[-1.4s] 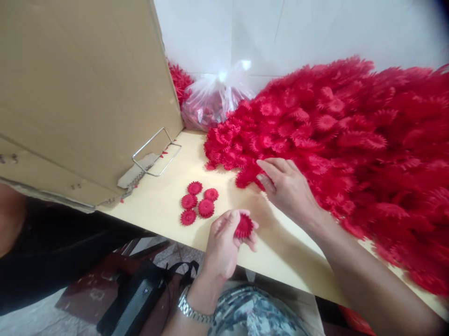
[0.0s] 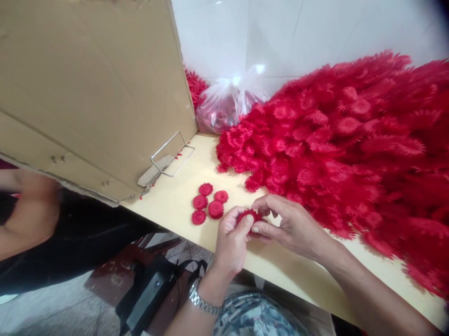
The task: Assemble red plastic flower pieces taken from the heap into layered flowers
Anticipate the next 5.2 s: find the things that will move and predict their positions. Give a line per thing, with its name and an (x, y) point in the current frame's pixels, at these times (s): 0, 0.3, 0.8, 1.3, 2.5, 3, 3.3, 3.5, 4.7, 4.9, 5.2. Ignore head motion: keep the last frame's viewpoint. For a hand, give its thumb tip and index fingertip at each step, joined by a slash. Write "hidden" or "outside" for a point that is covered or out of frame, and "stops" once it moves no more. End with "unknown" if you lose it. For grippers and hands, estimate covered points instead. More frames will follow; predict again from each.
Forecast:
stack of red plastic flower pieces: (249, 219) (246, 219) (255, 227) (252, 224) (243, 225) (251, 231) (244, 228) (244, 227) (255, 225) (261, 226) (260, 225)
left hand: (256, 213)/(256, 216) (257, 213)/(255, 218) (251, 209)/(254, 229) (260, 218)/(258, 215) (251, 214)/(250, 218) (250, 212)/(254, 227) (245, 210)/(247, 217) (243, 210)/(247, 210) (257, 213)/(262, 216) (254, 210)/(267, 215) (258, 214)/(263, 215)
right hand: (253, 222)/(254, 216) (254, 226)/(254, 218) (251, 227)/(255, 229) (277, 178)/(270, 165) (269, 200)/(264, 198) (254, 218)/(258, 224) (273, 193)/(275, 198) (284, 169)/(281, 173) (256, 230)/(260, 221) (260, 226)/(265, 222) (262, 215)/(259, 222)

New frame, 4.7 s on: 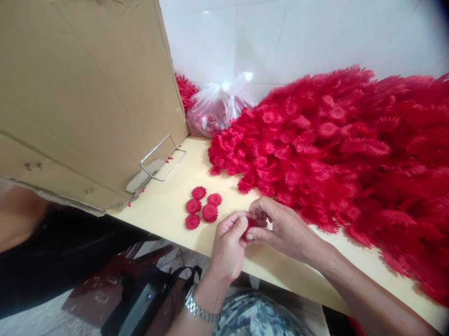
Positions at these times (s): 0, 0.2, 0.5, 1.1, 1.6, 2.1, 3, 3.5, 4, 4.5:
stack of red plastic flower pieces: (250, 227) (255, 226) (254, 226) (249, 217) (243, 217) (247, 214) (240, 219) (235, 217) (236, 221) (240, 218)
left hand: (251, 215)/(256, 217) (248, 212)/(261, 216) (252, 216)/(257, 216) (242, 209)/(250, 212) (238, 211)/(245, 216) (241, 211)/(247, 220) (235, 213)/(241, 217) (229, 214)/(240, 213) (248, 216)/(248, 219) (246, 218)/(246, 218)
right hand: (250, 231)/(254, 222) (254, 227)/(259, 223) (256, 216)/(253, 223) (249, 219)/(250, 209) (263, 195)/(255, 201) (243, 219)/(246, 218) (251, 208)/(250, 214) (260, 202)/(261, 210) (250, 212)/(254, 223) (247, 219)/(267, 229)

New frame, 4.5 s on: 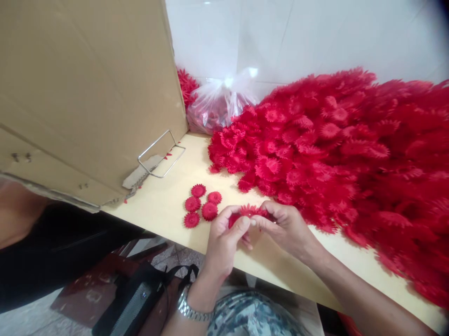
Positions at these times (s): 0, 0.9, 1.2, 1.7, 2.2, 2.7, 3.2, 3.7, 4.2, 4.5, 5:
stack of red plastic flower pieces: (242, 217) (243, 206) (248, 225) (252, 226) (249, 217) (240, 220) (248, 217) (235, 220) (246, 219) (245, 221) (248, 216)
left hand: (248, 217)/(248, 217) (249, 197)/(248, 195) (257, 209)/(257, 215) (252, 214)/(255, 215) (243, 208)/(250, 205) (239, 209)/(242, 212) (242, 211)/(248, 216) (234, 211)/(236, 217) (242, 212)/(247, 219) (240, 213)/(244, 218) (240, 211)/(248, 220)
right hand: (249, 218)/(269, 228) (275, 196)/(265, 193) (251, 222)/(252, 211) (266, 195)/(259, 201) (249, 214)/(246, 202) (277, 176)/(263, 172) (245, 220)/(245, 221) (278, 184)/(260, 180) (245, 217)/(247, 221) (258, 206)/(251, 215) (245, 217)/(248, 216)

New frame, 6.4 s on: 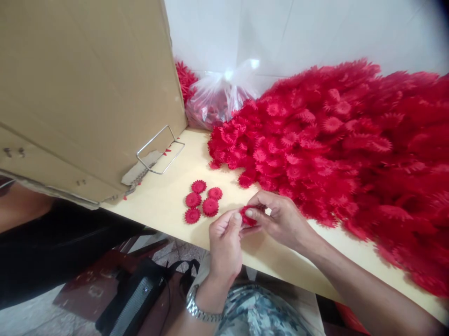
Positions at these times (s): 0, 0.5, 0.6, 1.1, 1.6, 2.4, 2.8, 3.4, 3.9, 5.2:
stack of red plastic flower pieces: (250, 216) (245, 216) (244, 215) (247, 225) (248, 223) (249, 219) (246, 225) (249, 222) (243, 223) (261, 227)
left hand: (243, 210)/(251, 217) (246, 214)/(248, 209) (247, 214)/(248, 213) (241, 208)/(242, 226) (251, 213)/(248, 219) (248, 213)/(249, 223) (246, 215)/(244, 221) (243, 211)/(246, 224) (237, 211)/(241, 222) (252, 217)/(249, 226)
right hand: (249, 210)/(251, 216) (250, 208)/(249, 213) (248, 210)/(251, 218) (247, 212)/(252, 218) (291, 147)/(285, 154) (246, 217)/(252, 224) (300, 140)/(296, 140) (249, 215)/(253, 222) (304, 146)/(299, 142) (258, 214)/(274, 231)

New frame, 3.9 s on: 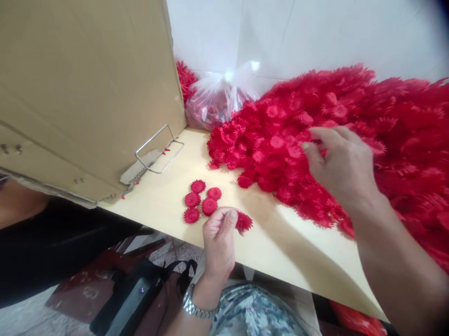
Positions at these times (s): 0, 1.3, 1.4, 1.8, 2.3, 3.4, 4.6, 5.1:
stack of red plastic flower pieces: (243, 222) (260, 226) (234, 209) (247, 210) hidden hidden hidden hidden
stack of red plastic flower pieces: (209, 206) (209, 206) (209, 206) (209, 206) (209, 206) (233, 216) (275, 225) (301, 238)
left hand: (237, 211)/(241, 221) (251, 217)/(248, 225) (238, 212)/(235, 218) (245, 217)/(251, 218) (197, 207)/(202, 199) (229, 217)/(227, 193) (282, 218)/(279, 215) (310, 235)/(295, 213)
right hand: (303, 147)/(298, 143) (258, 214)/(272, 230) (265, 210)/(281, 227) (247, 214)/(254, 225) (299, 121)/(296, 124) (241, 212)/(231, 222) (301, 230)/(282, 226) (324, 252)/(296, 237)

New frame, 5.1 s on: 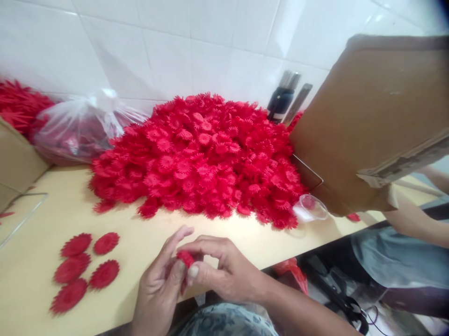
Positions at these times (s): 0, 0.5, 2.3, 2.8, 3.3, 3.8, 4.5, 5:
stack of red plastic flower pieces: (185, 259) (312, 201) hidden (181, 234) hidden hidden hidden hidden
left hand: (188, 253)/(186, 232) (174, 258)/(176, 243) (189, 242)/(194, 232) (176, 223)/(184, 216) (129, 230)/(140, 263) (117, 233)/(144, 203) (91, 249)/(138, 203) (81, 257)/(128, 210)
right hand: (185, 271)/(173, 266) (313, 204)/(311, 199) unknown

